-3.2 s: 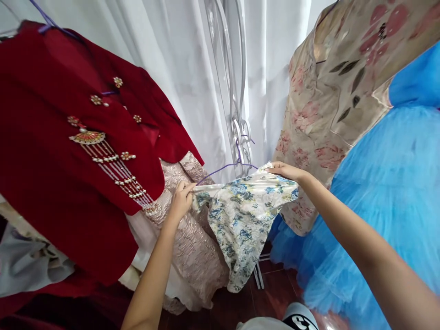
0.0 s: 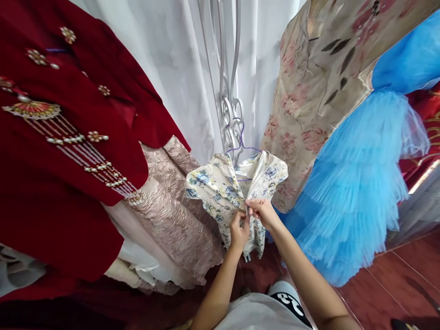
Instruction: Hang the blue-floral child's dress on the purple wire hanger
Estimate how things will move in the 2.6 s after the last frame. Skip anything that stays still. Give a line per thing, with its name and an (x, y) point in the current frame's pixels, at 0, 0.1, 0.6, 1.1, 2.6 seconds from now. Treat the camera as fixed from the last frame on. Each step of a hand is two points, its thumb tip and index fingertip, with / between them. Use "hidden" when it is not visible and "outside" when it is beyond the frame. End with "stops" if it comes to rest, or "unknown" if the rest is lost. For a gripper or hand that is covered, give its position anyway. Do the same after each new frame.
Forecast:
blue-floral child's dress: (239, 197) (241, 199) (245, 202) (240, 199) (269, 236)
left hand: (248, 216)/(248, 220) (249, 217)/(248, 223) (249, 211)/(250, 209) (239, 152)/(242, 156) (248, 223)/(248, 230)
right hand: (245, 199)/(249, 210) (245, 184)/(248, 195) (245, 161)/(246, 169) (239, 171)/(243, 178) (288, 201)/(287, 208)

